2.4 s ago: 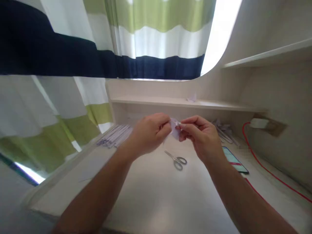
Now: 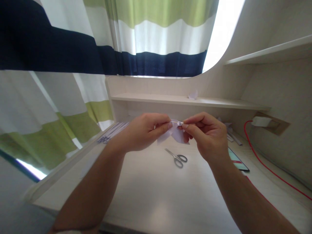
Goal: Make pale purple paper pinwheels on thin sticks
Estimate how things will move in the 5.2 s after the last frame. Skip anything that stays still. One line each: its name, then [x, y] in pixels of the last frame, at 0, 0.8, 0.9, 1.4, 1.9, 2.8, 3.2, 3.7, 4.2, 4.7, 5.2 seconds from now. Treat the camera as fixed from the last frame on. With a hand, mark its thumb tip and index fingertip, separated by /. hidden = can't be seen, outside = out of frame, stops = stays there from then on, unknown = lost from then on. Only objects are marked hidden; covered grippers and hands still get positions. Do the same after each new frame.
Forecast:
pale purple paper pinwheel: [175, 131] [174, 136] [175, 136] [175, 137] [175, 139] [177, 136] [177, 139] [176, 143] [172, 157] [168, 164] [169, 168]
left hand: [172, 125]/[166, 135] [169, 129]/[164, 136] [169, 130]/[163, 137] [168, 131]/[162, 140] [166, 133]/[162, 141] [171, 131]/[161, 140] [172, 132]/[159, 141] [173, 137]/[162, 144] [165, 151]/[158, 157] [169, 158]/[164, 160] [180, 154]/[175, 156]
right hand: [181, 125]/[186, 125] [181, 129]/[182, 129] [180, 129]/[181, 129] [181, 129]/[180, 131] [181, 131]/[182, 132] [183, 127]/[185, 127] [183, 129]/[184, 130] [182, 134]/[181, 136] [176, 147]/[175, 149] [175, 156]/[174, 153] [176, 170]/[177, 167]

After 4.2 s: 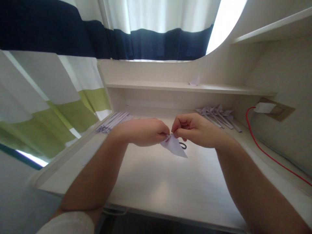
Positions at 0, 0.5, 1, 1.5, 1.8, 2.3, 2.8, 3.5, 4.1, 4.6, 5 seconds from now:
pale purple paper pinwheel: [173, 144] [168, 150] [169, 154] [179, 123] [175, 94] [178, 91] [180, 97] [178, 96] [177, 96] [176, 97] [175, 94]
left hand: [164, 138]/[158, 144] [169, 145]/[164, 147] [180, 141]/[175, 143] [170, 99]/[167, 100] [160, 87]/[163, 82] [169, 93]/[172, 87] [177, 99]/[178, 95] [176, 97]/[177, 96] [173, 97]/[175, 97] [177, 96]/[176, 102] [174, 95]/[177, 100]
right hand: [176, 133]/[175, 135] [175, 142]/[174, 140] [176, 156]/[177, 153] [191, 126]/[192, 126] [189, 98]/[194, 99] [189, 93]/[192, 95] [189, 98]/[188, 98] [185, 102]/[182, 101] [184, 104]/[179, 103] [181, 100]/[182, 101] [181, 99]/[182, 100]

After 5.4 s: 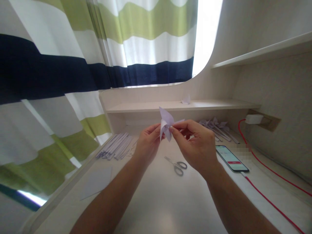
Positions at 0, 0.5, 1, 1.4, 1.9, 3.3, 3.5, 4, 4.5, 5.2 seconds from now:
pale purple paper pinwheel: [166, 124] [166, 124] [165, 123] [165, 125] [166, 123] [168, 128] [169, 127] [170, 130] [171, 131] [168, 133]
left hand: [166, 125]/[169, 128] [163, 124]/[167, 125] [161, 124]/[162, 124] [158, 124]/[160, 124] [158, 122]/[162, 123] [162, 124]/[163, 125] [162, 124]/[163, 126] [165, 127]/[165, 129] [168, 128]/[166, 130] [162, 132]/[165, 132]
right hand: [172, 129]/[172, 128] [171, 129]/[172, 128] [172, 129]/[171, 127] [172, 130]/[171, 128] [170, 129]/[171, 128] [171, 128]/[171, 128] [171, 129]/[171, 129] [171, 129]/[171, 131] [171, 128]/[171, 135] [169, 131]/[171, 140]

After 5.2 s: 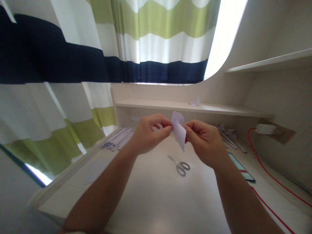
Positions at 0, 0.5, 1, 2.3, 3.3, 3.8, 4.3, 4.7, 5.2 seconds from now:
pale purple paper pinwheel: [179, 129] [176, 130] [175, 127] [176, 128] [172, 125] [174, 125] [178, 129] stops
right hand: [180, 127]/[180, 136] [178, 129]/[178, 137] [179, 128]/[179, 130] [179, 131]/[178, 132] [191, 121]/[192, 118] [191, 122]/[191, 119] [182, 132]/[178, 130] [180, 131]/[177, 132] [178, 132]/[176, 132]

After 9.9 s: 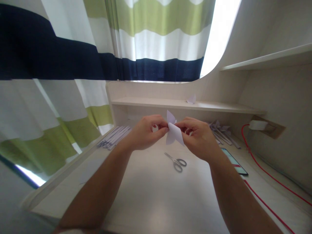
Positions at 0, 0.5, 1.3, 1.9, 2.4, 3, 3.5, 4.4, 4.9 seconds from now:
pale purple paper pinwheel: [173, 128] [173, 129] [173, 128] [173, 129] [174, 130] [169, 159] [172, 157] [172, 158] [173, 155]
left hand: [168, 129]/[170, 131] [167, 129]/[169, 132] [167, 129]/[169, 131] [167, 129]/[169, 131] [168, 129]/[170, 132] [164, 157]/[162, 163] [148, 134]/[147, 136] unknown
right hand: [173, 130]/[171, 132] [173, 132]/[170, 131] [173, 131]/[170, 130] [173, 131]/[172, 133] [172, 130]/[172, 131] [169, 163]/[168, 164] [170, 159]/[173, 162] [171, 160]/[172, 163] [172, 156]/[174, 159]

